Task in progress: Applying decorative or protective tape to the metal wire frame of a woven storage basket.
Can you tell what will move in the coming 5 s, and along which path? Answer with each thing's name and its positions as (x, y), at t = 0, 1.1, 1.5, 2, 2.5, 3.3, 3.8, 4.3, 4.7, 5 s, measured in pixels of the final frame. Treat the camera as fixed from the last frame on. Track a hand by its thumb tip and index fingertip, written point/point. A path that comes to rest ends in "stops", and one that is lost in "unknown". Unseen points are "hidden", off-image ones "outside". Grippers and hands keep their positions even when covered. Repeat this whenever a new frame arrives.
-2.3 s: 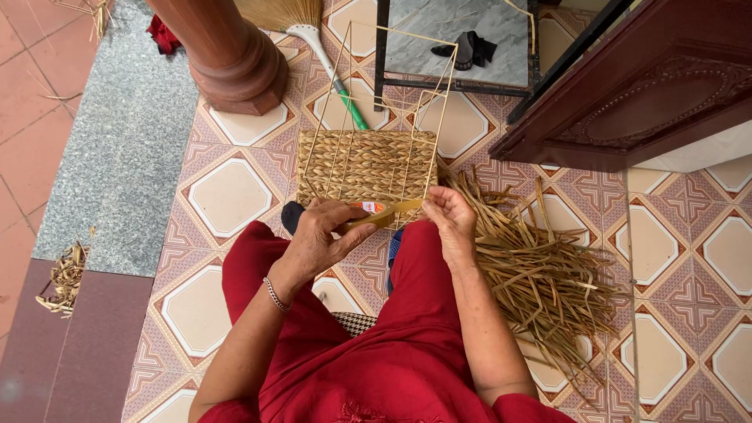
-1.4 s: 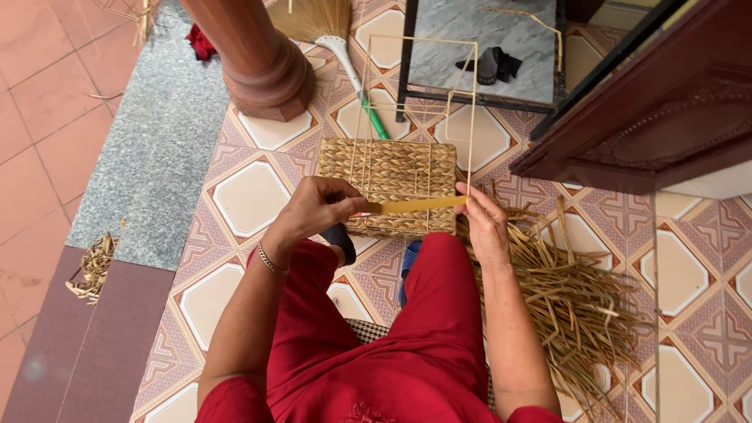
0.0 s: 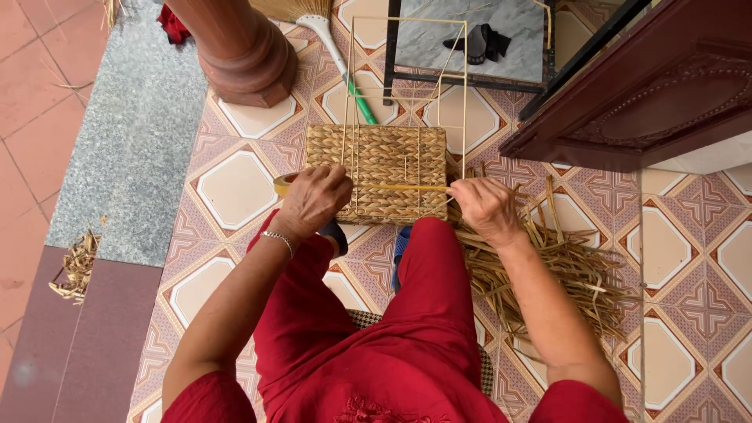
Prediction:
metal wire basket frame: (405, 115) (386, 129) (387, 130) (380, 122) (383, 117) (405, 126) (402, 124) stops
roll of yellow tape: (294, 186) (388, 233) (372, 236) (376, 210) (387, 175) (317, 159) (284, 138) (288, 138) (287, 141) (264, 133)
left hand: (345, 189)/(345, 183) (399, 239)/(406, 202) (375, 258)/(377, 237) (388, 236)/(381, 221) (398, 178)/(397, 169) (303, 147)/(311, 155) (314, 137)/(296, 134) (317, 133)/(302, 129) (316, 135)/(303, 131) (315, 130)/(318, 128)
right hand: (452, 187)/(457, 185) (417, 204)/(411, 200) (428, 196)/(417, 201) (451, 167)/(438, 179) (466, 160)/(444, 173) (475, 171)/(469, 172) (477, 177)/(471, 175) (478, 176)/(470, 176) (479, 176)/(471, 175) (481, 173)/(471, 168)

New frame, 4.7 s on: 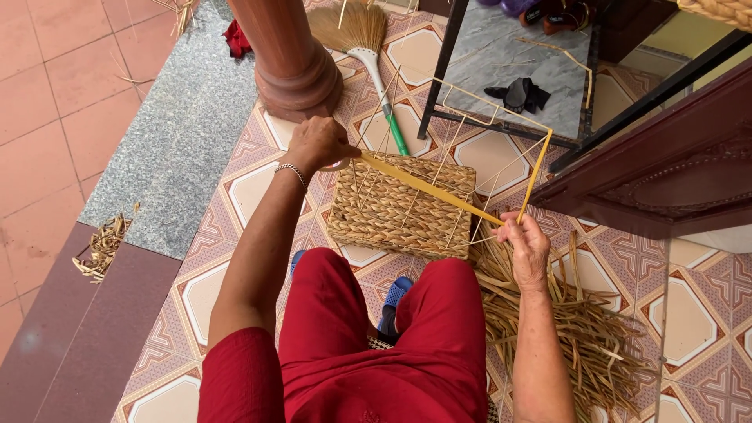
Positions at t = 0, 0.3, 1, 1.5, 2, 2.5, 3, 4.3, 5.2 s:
metal wire basket frame: (444, 157) (440, 155) (435, 153) (433, 159) (436, 161) (437, 158) (442, 158) (417, 182) (434, 191)
roll of yellow tape: (329, 157) (309, 148) (311, 203) (309, 206) (308, 206) (339, 207) (352, 224) (466, 225) (319, 212)
left hand: (358, 157)/(345, 150) (357, 151)/(360, 149) (360, 203)/(371, 194) (366, 205)/(365, 206) (371, 209)/(361, 207) (343, 212)/(338, 193) (354, 217)/(352, 215) (458, 223)/(456, 225) (330, 203)/(323, 208)
right hand: (511, 220)/(502, 217) (513, 217)/(503, 211) (478, 194)/(484, 184) (506, 190)/(510, 193) (438, 204)/(440, 199) (408, 208)/(411, 193) (366, 202)/(379, 206) (515, 220)/(520, 225) (523, 229)/(529, 230)

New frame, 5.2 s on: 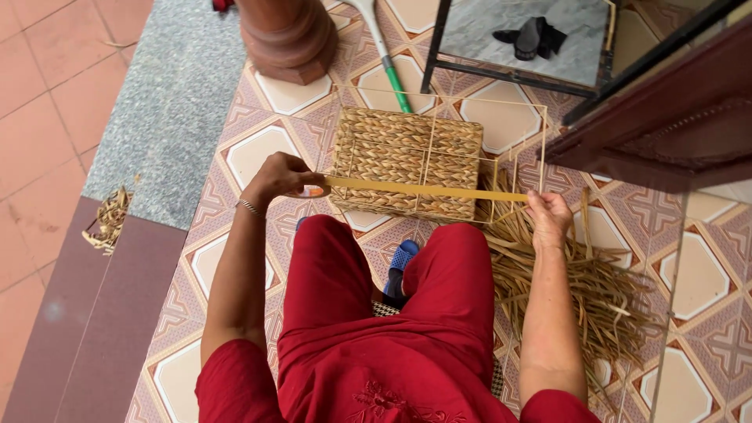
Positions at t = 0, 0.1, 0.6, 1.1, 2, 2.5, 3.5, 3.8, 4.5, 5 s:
metal wire basket frame: (432, 155) (436, 156) (433, 157) (433, 157) (437, 153) (436, 158) (436, 143) (435, 141) (437, 144) (466, 111)
roll of yellow tape: (308, 186) (305, 185) (302, 182) (300, 178) (281, 171) (280, 179) (292, 202) (293, 203) (324, 196) (378, 129)
left hand: (319, 176)/(313, 181) (321, 180)/(302, 180) (319, 175)/(307, 178) (322, 177)/(298, 177) (328, 181)/(329, 185) (328, 180)/(328, 182) (345, 191)/(335, 190) (344, 190)/(338, 188) (318, 207)/(314, 181) (362, 148)/(373, 137)
right hand: (528, 192)/(534, 193) (530, 193)/(535, 194) (532, 196)/(537, 197) (532, 196)/(536, 198) (487, 188)/(486, 190) (468, 204)/(476, 204) (441, 189)/(436, 178) (429, 186)/(435, 185) (343, 190)/(348, 191) (420, 99)/(421, 99)

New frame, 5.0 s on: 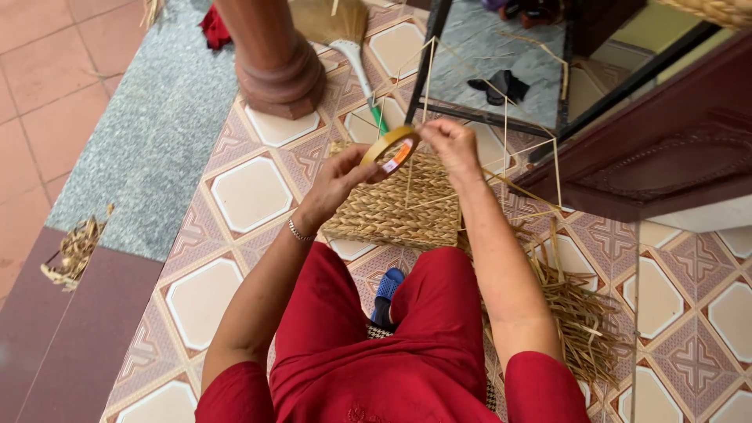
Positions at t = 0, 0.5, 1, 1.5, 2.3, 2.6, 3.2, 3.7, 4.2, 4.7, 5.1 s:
metal wire basket frame: (461, 141) (417, 125) (423, 137) (438, 143) (438, 148) (439, 147) (438, 138) (435, 139) (436, 139) (445, 138) (460, 144)
roll of yellow tape: (390, 152) (496, 164) (454, 183) (341, 163) (288, 150) (298, 152) (314, 180) (311, 180) (314, 185) (327, 191) (357, 201)
left hand: (377, 167)/(384, 159) (475, 159)/(489, 155) (454, 177)/(454, 178) (340, 144)/(331, 157) (349, 157)/(322, 153) (351, 153)/(347, 142) (375, 190)/(368, 185) (369, 190)/(363, 188) (371, 187)/(373, 185) (390, 192)/(374, 195) (380, 214)/(383, 177)
right hand: (421, 130)/(421, 130) (522, 150)/(513, 146) (498, 180)/(492, 187) (512, 189)/(510, 189) (510, 193)/(506, 195) (513, 189)/(507, 192) (526, 168)/(536, 157) (480, 170)/(487, 170) (488, 179)/(501, 153) (432, 181)/(426, 183) (394, 196)/(396, 198)

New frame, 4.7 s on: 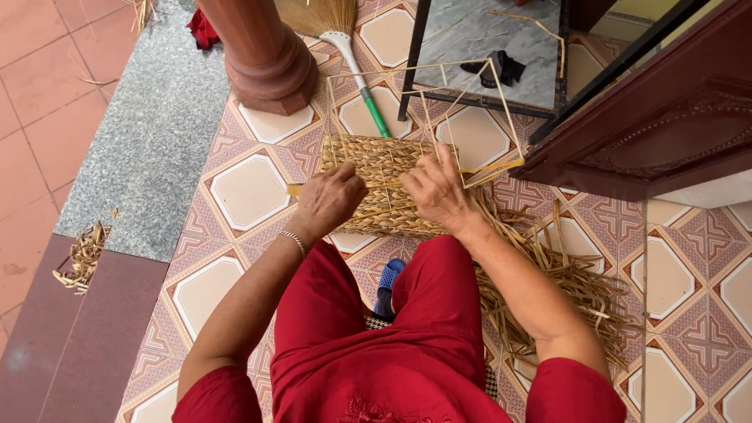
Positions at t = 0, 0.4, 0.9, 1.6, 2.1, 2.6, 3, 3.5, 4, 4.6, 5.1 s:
metal wire basket frame: (421, 129) (436, 135) (436, 136) (440, 136) (403, 153) (411, 165) (416, 168) (419, 168) (419, 167) (413, 160) (407, 158)
roll of yellow tape: (303, 190) (333, 199) (337, 210) (436, 159) (452, 190) (449, 202) (358, 203) (292, 204) (290, 199) (268, 221) (280, 226)
left hand: (368, 188)/(352, 191) (357, 211)/(356, 173) (337, 196)/(336, 204) (410, 171)/(421, 166) (434, 188)/(439, 196) (442, 196)/(441, 200) (343, 191)/(350, 196) (311, 197)/(294, 198) (314, 194)/(300, 196) (313, 203)/(319, 203) (329, 216)/(328, 215)
right hand: (411, 174)/(405, 177) (371, 191)/(375, 193) (364, 193)/(378, 193) (516, 121)/(519, 128) (508, 172)/(513, 175) (509, 188)/(515, 191) (513, 189)/(517, 191) (518, 184)/(521, 188) (517, 186)/(520, 190) (518, 166)/(517, 169) (490, 162)/(521, 159)

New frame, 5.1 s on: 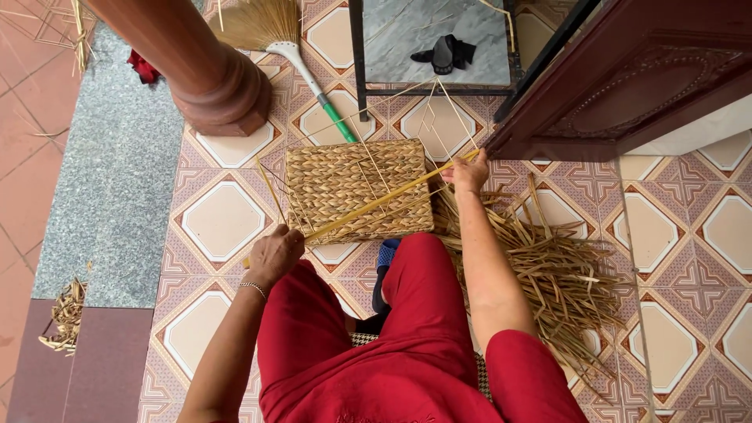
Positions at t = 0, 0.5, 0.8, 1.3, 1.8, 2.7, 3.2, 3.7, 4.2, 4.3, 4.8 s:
metal wire basket frame: (370, 167) (370, 161) (368, 159) (370, 157) (373, 158) (371, 142) (374, 138) (380, 142) stops
black-handled scissors: hidden hidden hidden hidden hidden hidden outside (388, 223) (367, 281) (362, 278) (338, 261)
left hand: (301, 240)/(299, 239) (308, 238)/(307, 232) (305, 235)/(302, 230) (309, 228)/(310, 227) (310, 224)/(310, 224) (315, 221)/(311, 223) (313, 216)/(306, 207) (311, 234)/(297, 209) (308, 232)/(297, 234) stops
right hand: (456, 156)/(487, 148) (394, 180)/(401, 178) (382, 186)/(392, 184) (349, 202)/(371, 195) (324, 225)/(326, 224) outside outside (402, 229)/(386, 224) (371, 286)/(365, 276) (365, 282)/(359, 274) (341, 262)/(347, 279)

